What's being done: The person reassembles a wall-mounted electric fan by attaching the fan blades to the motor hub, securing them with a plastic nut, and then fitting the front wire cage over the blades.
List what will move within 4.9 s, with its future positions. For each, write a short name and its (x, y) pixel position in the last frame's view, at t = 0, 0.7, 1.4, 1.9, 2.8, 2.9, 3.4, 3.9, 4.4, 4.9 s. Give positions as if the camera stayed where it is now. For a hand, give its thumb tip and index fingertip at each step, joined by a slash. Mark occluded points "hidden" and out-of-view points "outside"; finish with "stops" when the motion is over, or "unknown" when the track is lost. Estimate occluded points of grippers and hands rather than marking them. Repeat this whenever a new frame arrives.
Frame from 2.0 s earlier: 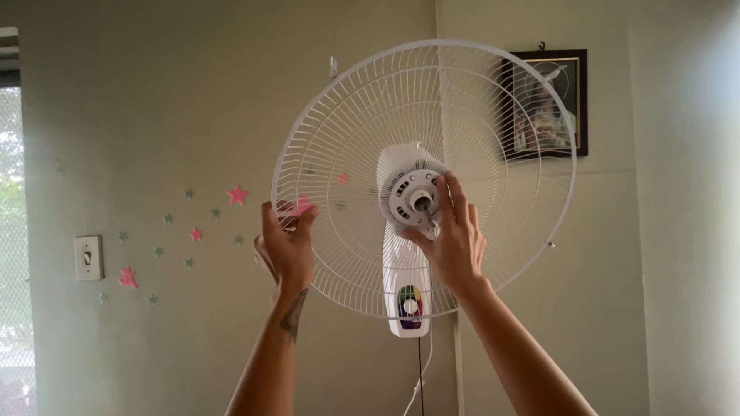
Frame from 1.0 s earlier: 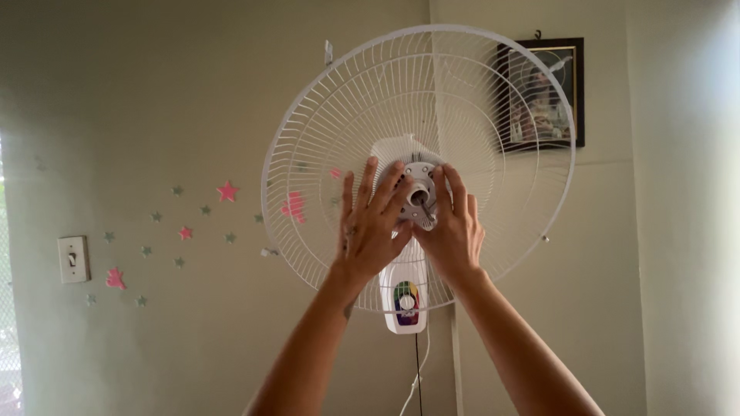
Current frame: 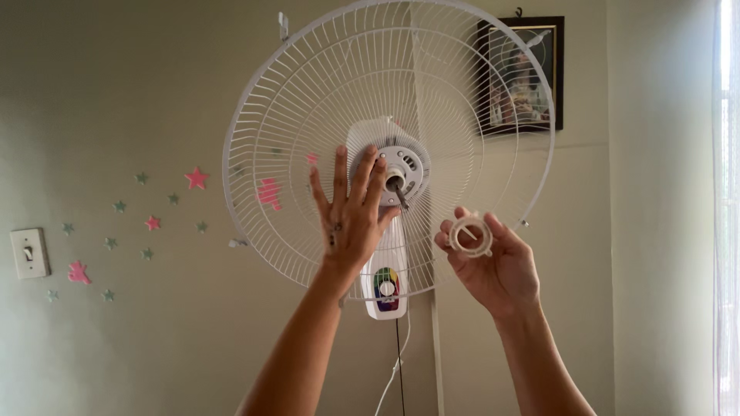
white plastic ring nut: (469, 236) (426, 228) (393, 189) (388, 187) stops
left hand: (400, 216)/(383, 161) (398, 215)/(382, 160) (393, 210)/(366, 148) (396, 211)/(367, 148) (392, 211)/(365, 148) (390, 209)/(366, 149) (387, 202)/(380, 156) (389, 200)/(387, 163) (393, 209)/(382, 155) (396, 212)/(374, 150)
right hand: (492, 215)/(459, 214) (409, 245)/(447, 201) (377, 204)/(402, 168) (379, 201)/(382, 171) (368, 199)/(395, 168) (366, 196)/(399, 171) (373, 198)/(406, 200) (383, 203)/(423, 165) (391, 214)/(407, 171) (425, 215)/(411, 188)

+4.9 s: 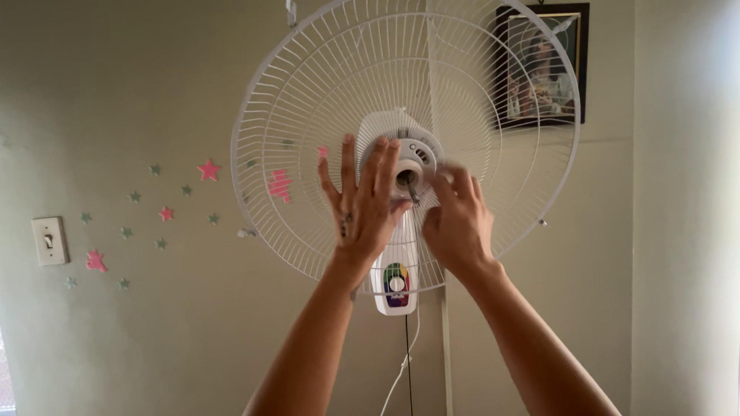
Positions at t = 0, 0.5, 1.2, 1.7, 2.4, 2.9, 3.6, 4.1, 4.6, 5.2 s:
left hand: (414, 209)/(394, 144) (414, 208)/(392, 143) (412, 208)/(387, 142) (411, 206)/(384, 140) (414, 205)/(385, 139) (415, 203)/(383, 139) (415, 203)/(385, 137) (395, 187)/(381, 139) (414, 204)/(384, 138) (413, 201)/(385, 136)
right hand: (444, 212)/(431, 184) (447, 197)/(439, 191) (433, 205)/(425, 172) (413, 203)/(400, 155) (426, 198)/(418, 164) (409, 257)/(419, 258) (405, 195)/(404, 162) (390, 197)/(423, 168) (419, 178)/(411, 152) (394, 202)/(416, 163)

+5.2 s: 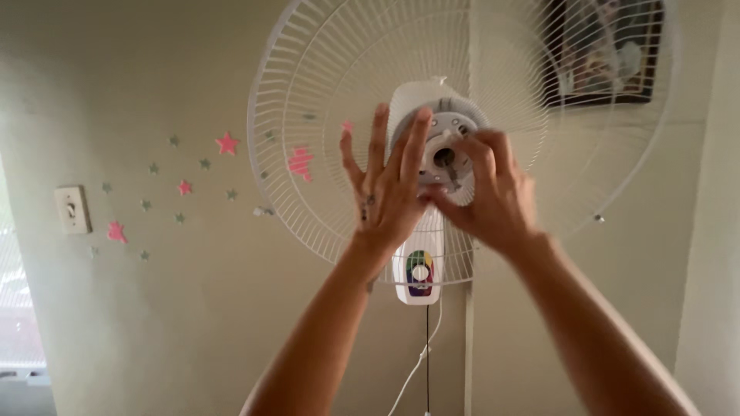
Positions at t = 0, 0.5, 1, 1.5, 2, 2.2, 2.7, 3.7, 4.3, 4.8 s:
left hand: (444, 189)/(420, 113) (445, 189)/(419, 115) (448, 192)/(418, 114) (446, 194)/(421, 115) (423, 165)/(418, 119) (420, 162)/(418, 117) (448, 194)/(423, 115) (429, 165)/(423, 117) (452, 195)/(427, 117) (453, 194)/(426, 117)
right hand: (424, 189)/(453, 146) (428, 179)/(455, 163) (447, 180)/(462, 139) (439, 179)/(467, 151) (422, 178)/(456, 183) (419, 177)/(453, 182) (457, 173)/(458, 135) (419, 172)/(463, 172) (466, 176)/(455, 134) (451, 181)/(468, 142)

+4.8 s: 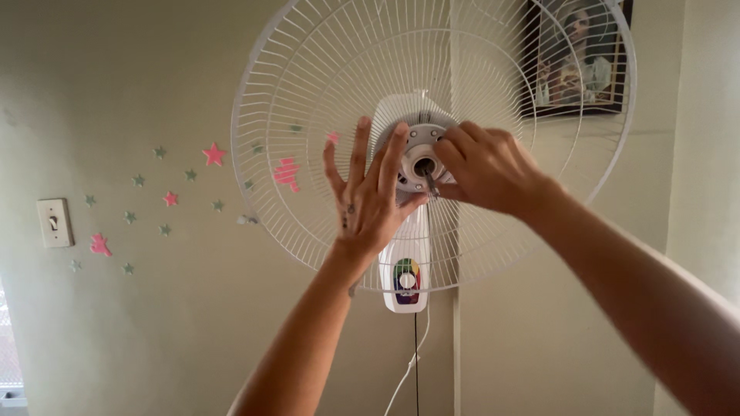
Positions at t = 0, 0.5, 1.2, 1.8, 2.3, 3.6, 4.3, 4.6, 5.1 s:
left hand: (429, 201)/(398, 129) (406, 174)/(397, 131) (430, 203)/(400, 132) (409, 173)/(400, 131) (431, 204)/(402, 132) (420, 191)/(401, 134) (430, 204)/(402, 136) (430, 205)/(403, 135) (418, 184)/(402, 137)
right hand: (427, 189)/(440, 152) (397, 174)/(429, 194) (427, 191)/(448, 157) (400, 175)/(432, 190) (433, 191)/(438, 144) (402, 196)/(444, 180) (436, 189)/(444, 157) (407, 191)/(447, 170) (403, 177)/(432, 193)

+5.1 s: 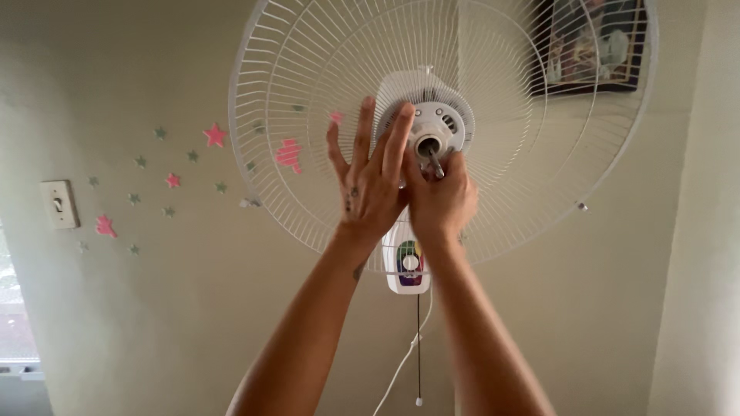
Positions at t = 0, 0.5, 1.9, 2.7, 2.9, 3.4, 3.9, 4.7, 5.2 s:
left hand: (419, 159)/(403, 108) (433, 178)/(405, 107) (438, 180)/(407, 104) (434, 164)/(403, 106) (435, 156)/(402, 104) (437, 180)/(407, 107) stops
right hand: (403, 151)/(432, 168) (438, 160)/(433, 116) (433, 156)/(424, 117) (414, 129)/(445, 144) (413, 132)/(444, 143) (451, 144)/(430, 119) (416, 169)/(459, 146) (416, 170)/(458, 126) (420, 161)/(453, 134)

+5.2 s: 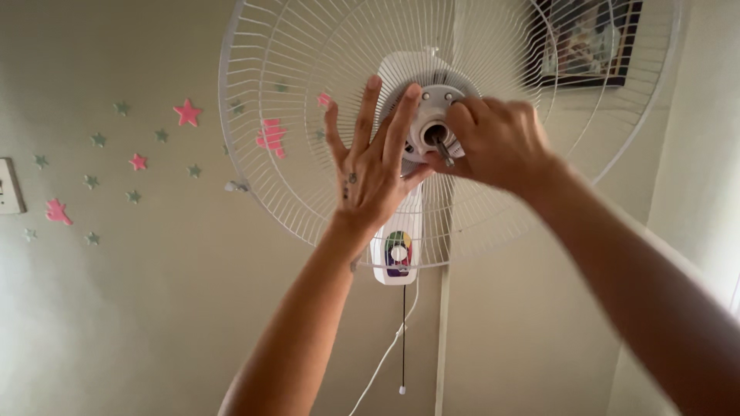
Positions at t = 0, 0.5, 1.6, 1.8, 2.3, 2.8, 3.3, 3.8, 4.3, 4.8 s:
left hand: (436, 175)/(411, 94) (414, 143)/(411, 93) (299, 182)/(262, 165) (301, 187)/(307, 186) (304, 190)/(310, 191) (295, 192)/(302, 192) stops
right hand: (420, 151)/(457, 123) (403, 137)/(439, 160) (439, 155)/(456, 121) (441, 151)/(460, 120) (405, 146)/(441, 145) (392, 133)/(421, 159) (419, 164)/(437, 112) (443, 140)/(447, 120) (428, 157)/(457, 130) (419, 157)/(461, 141)

